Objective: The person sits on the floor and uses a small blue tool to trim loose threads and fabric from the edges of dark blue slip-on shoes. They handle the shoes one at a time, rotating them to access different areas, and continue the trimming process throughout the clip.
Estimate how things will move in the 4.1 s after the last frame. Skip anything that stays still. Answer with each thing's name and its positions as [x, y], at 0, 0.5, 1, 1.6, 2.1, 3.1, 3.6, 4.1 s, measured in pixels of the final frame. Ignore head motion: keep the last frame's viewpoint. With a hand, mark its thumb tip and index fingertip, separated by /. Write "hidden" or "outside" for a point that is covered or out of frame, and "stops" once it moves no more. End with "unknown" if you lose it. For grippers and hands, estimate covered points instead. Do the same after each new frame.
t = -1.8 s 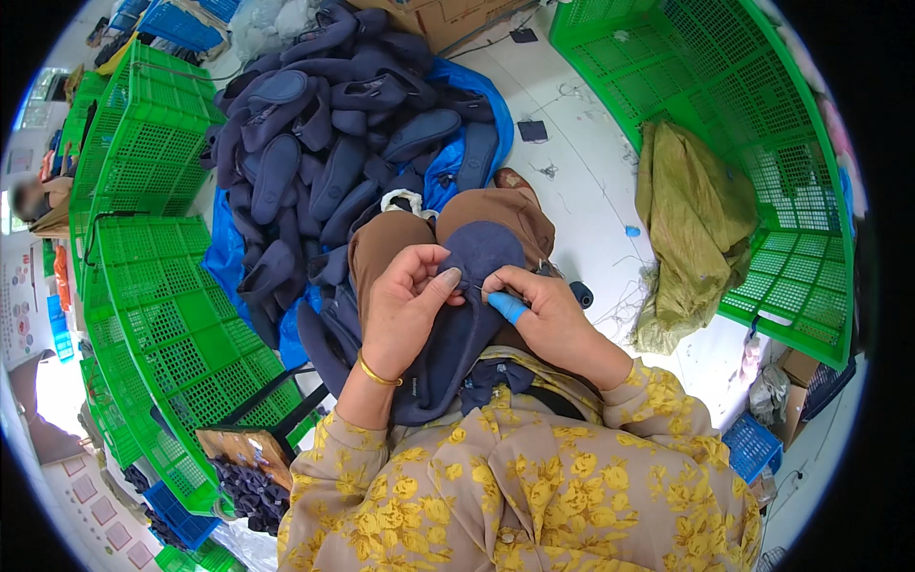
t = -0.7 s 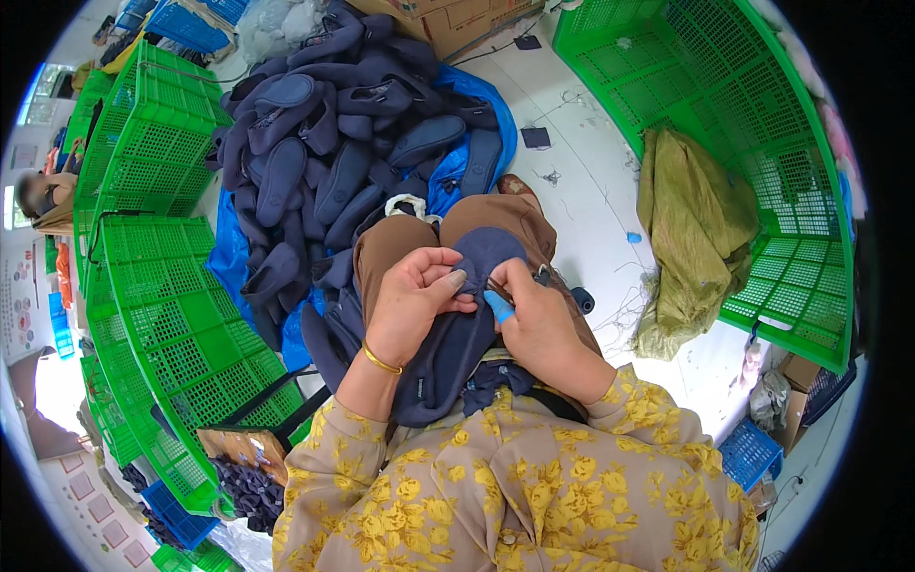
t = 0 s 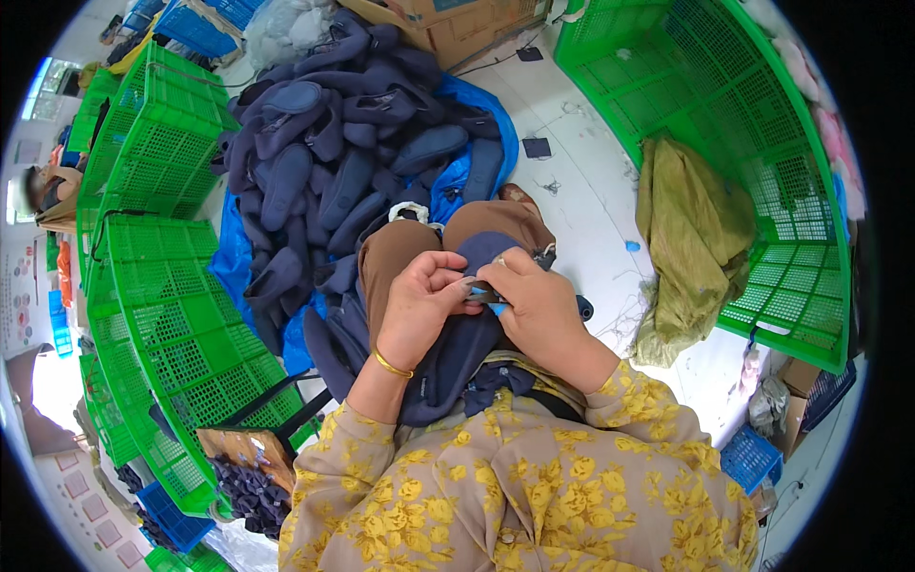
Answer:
navy slip-on shoe: [460, 326] [467, 319] [479, 320] [479, 315] [487, 316] [491, 310] [483, 318] [486, 311]
small black thread snips: [489, 295] [573, 206] [563, 256] [551, 306] [574, 259] [581, 289] [526, 301] hidden
left hand: [468, 278]/[464, 262] [476, 276]/[469, 265] [486, 279]/[481, 274] [489, 280]/[482, 278] [492, 287]/[482, 275] [486, 316]/[489, 312] [485, 304]/[488, 302] [465, 293]/[470, 294]
right hand: [499, 299]/[489, 282] [559, 217]/[546, 191] unknown

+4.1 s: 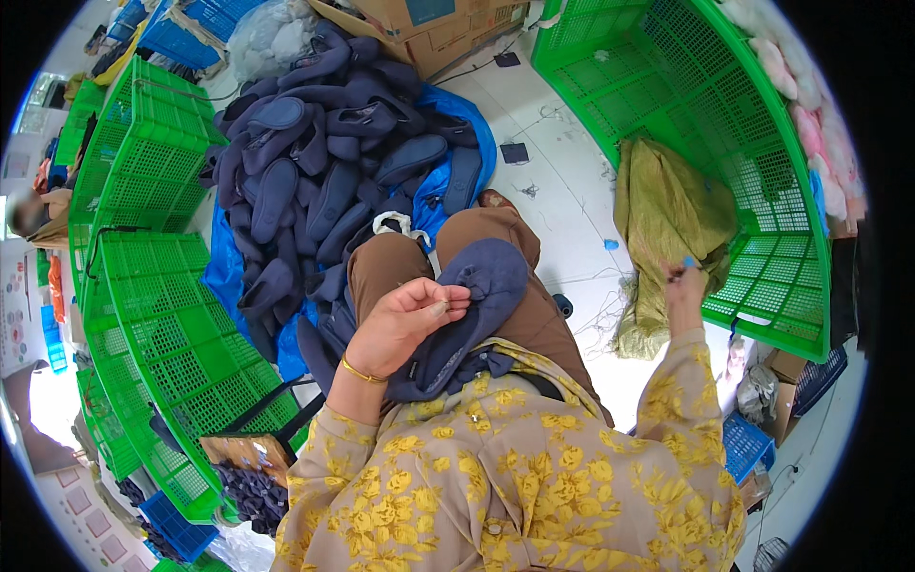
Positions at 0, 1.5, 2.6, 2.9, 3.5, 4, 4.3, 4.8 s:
navy slip-on shoe: [462, 317] [466, 312] [463, 313] [457, 304] [471, 306] stops
small black thread snips: hidden [547, 312] [513, 319] [568, 259] [757, 254] [784, 260] [819, 269] [653, 260]
left hand: [442, 302]/[447, 303] [462, 293]/[451, 295] [469, 317]/[473, 320] [490, 329]/[487, 327] [468, 306]/[464, 304] [473, 305]/[479, 300] [481, 298]/[487, 290] [467, 290]/[461, 286]
right hand: [684, 256]/[684, 259] [521, 316]/[520, 307] [503, 323]/[490, 315] [540, 255]/[530, 253] [752, 237]/[753, 233] [780, 240]/[780, 235] [820, 258]/[822, 249] [639, 276]/[634, 249]

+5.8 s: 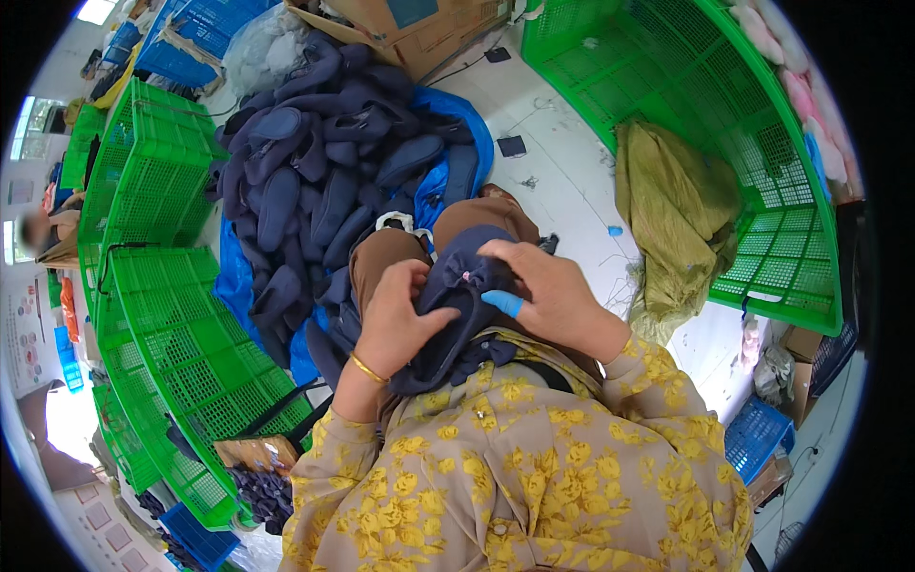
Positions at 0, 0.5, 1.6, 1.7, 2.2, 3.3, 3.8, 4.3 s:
navy slip-on shoe: [455, 305] [457, 303] [282, 296] [138, 378] hidden hidden hidden hidden
navy slip-on shoe: hidden hidden [308, 383] [308, 383] [324, 360] [459, 308] [471, 293] [473, 292]
small black thread snips: [495, 299] [500, 312] [554, 283] [545, 276] [519, 282] [566, 330] [550, 328] [531, 325]
navy fabric bow with silver center: hidden hidden hidden hidden hidden [521, 346] [473, 311] [478, 315]
left hand: [444, 303]/[425, 273] [455, 279]/[453, 266] [252, 352]/[251, 345] [139, 407]/[136, 402] [353, 362]/[316, 365] [420, 300]/[427, 279] [458, 301]/[465, 302] [469, 317]/[469, 301]
right hand: [500, 295]/[495, 260] [503, 318]/[486, 298] [526, 281]/[530, 279] [521, 273]/[524, 271] [499, 279]/[501, 276] [536, 341]/[535, 331] [519, 343]/[491, 325] [507, 336]/[500, 314]

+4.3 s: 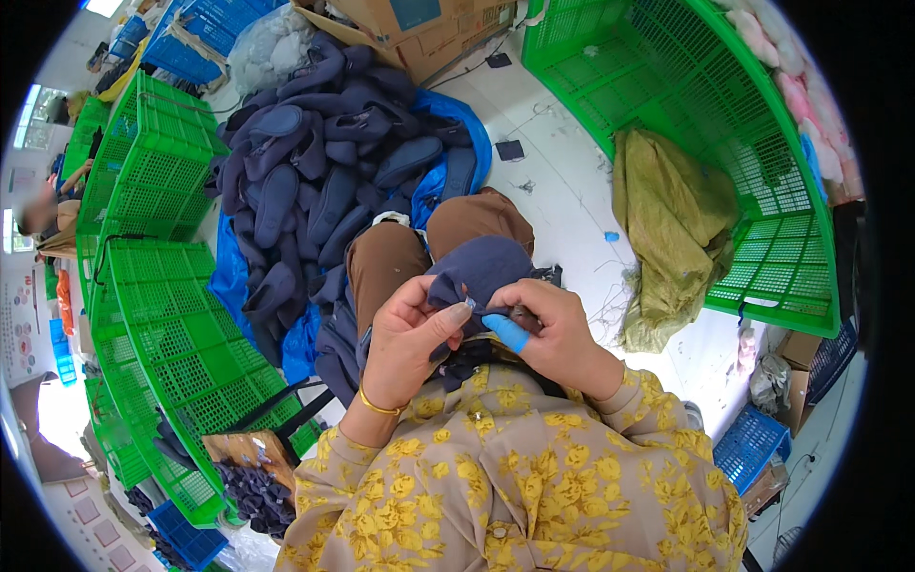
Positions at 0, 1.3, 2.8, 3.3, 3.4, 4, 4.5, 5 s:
navy slip-on shoe: [465, 283] [449, 295] stops
small black thread snips: [523, 317] [524, 373] [517, 364] [509, 363] [511, 364] [537, 325] [500, 356] [477, 365]
navy fabric bow with silver center: [469, 306] [461, 359] [468, 358] [470, 356] [468, 359] [468, 350] [472, 340] [458, 336]
left hand: [460, 308]/[460, 292] [449, 363]/[444, 357] [462, 357]/[465, 345] [461, 361]/[466, 345] [461, 364]/[466, 351] [461, 356]/[462, 346] [470, 340]/[476, 330] [467, 333]/[471, 326]
right hand: [498, 329]/[492, 305] [535, 366]/[479, 346] [526, 356]/[484, 350] [524, 358]/[484, 351] [524, 362]/[484, 352] [509, 337]/[493, 318] [510, 342]/[482, 330] [493, 334]/[473, 327]

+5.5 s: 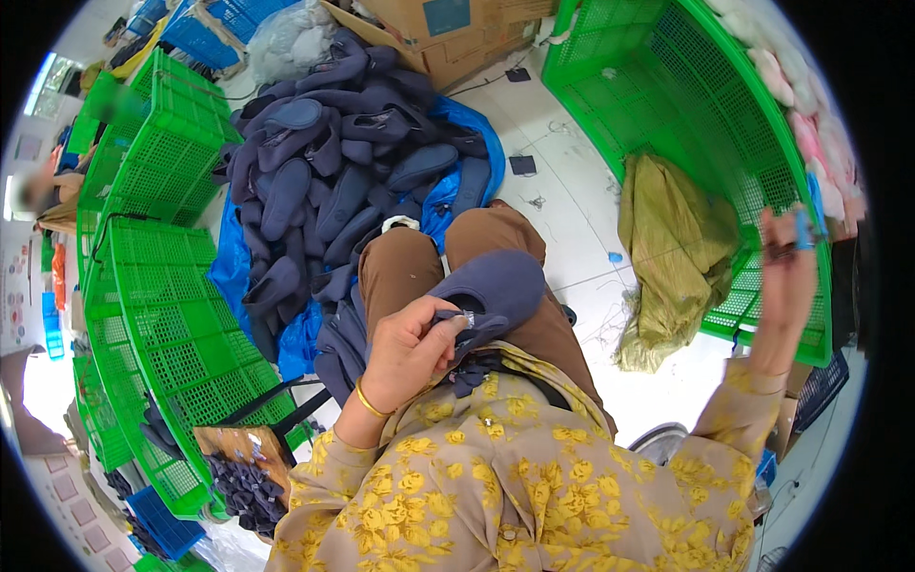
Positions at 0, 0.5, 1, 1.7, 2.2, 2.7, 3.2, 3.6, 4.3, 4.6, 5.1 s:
navy slip-on shoe: [472, 300] [472, 300] [462, 302] [456, 305] stops
small black thread snips: [789, 246] [816, 271] [554, 302] [533, 308] [531, 307] [529, 313] [523, 318] [538, 316] [521, 327] [514, 323] [509, 323]
navy fabric bow with silver center: [467, 320] [475, 320] [511, 290] [493, 298] [492, 296] [492, 298] [491, 298] [489, 305] [483, 308] stops
left hand: [459, 321]/[462, 320] [463, 317]/[466, 319] [459, 311]/[465, 304] [474, 306]/[480, 304] [473, 307]/[475, 303] [483, 302]/[481, 303] [490, 294]/[485, 308] [484, 304]/[485, 302] [474, 308]/[481, 295] stops
right hand: [804, 218]/[797, 207] [798, 262]/[798, 255] [525, 304]/[525, 292] [508, 310]/[512, 305] [507, 307]/[513, 304] [506, 310]/[514, 303] [509, 316]/[512, 304] [520, 317]/[520, 305] [522, 336]/[503, 312] [515, 333]/[500, 308] [510, 333]/[503, 304]

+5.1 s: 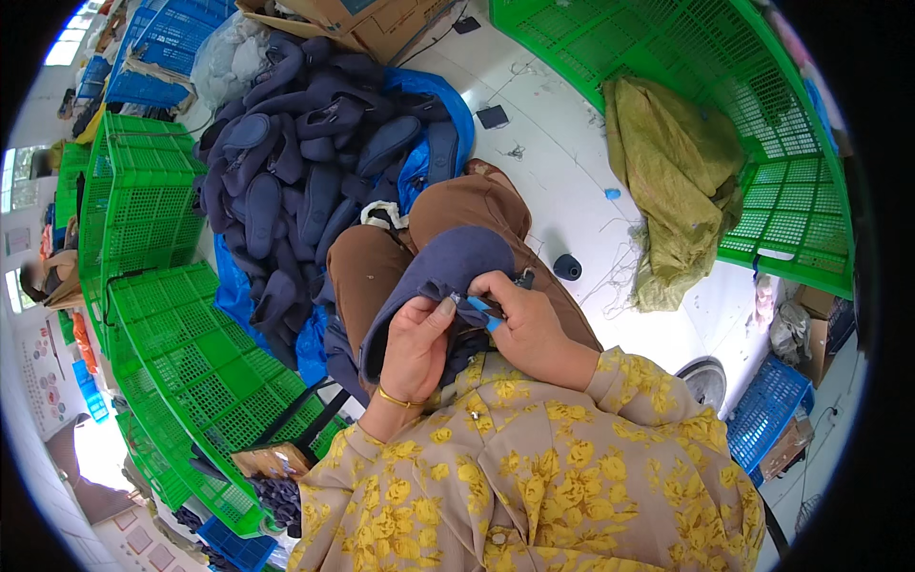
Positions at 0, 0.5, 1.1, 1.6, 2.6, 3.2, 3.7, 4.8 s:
navy slip-on shoe: [432, 289] [428, 292] [420, 295] [431, 299] [432, 299] [424, 303] [422, 302] [415, 307]
small black thread snips: [488, 306] [599, 236] [739, 133] hidden hidden hidden [500, 295] [468, 290]
navy fabric bow with silver center: [455, 299] [455, 303] [447, 304] [459, 307] [465, 308] [469, 302] [480, 301] [465, 284]
left hand: [445, 300]/[456, 286] [456, 308]/[465, 301] [446, 305]/[454, 293] [456, 309]/[463, 308] [459, 309]/[460, 311] [470, 312]/[463, 314] [463, 305]/[465, 311] [460, 299]/[468, 300]
right hand: [493, 315]/[476, 288] [471, 296]/[457, 279] [747, 106]/[734, 95] [817, 149]/[814, 142] [506, 327]/[489, 307] [499, 321]/[494, 311] [515, 289]/[486, 285] [484, 293]/[460, 255]

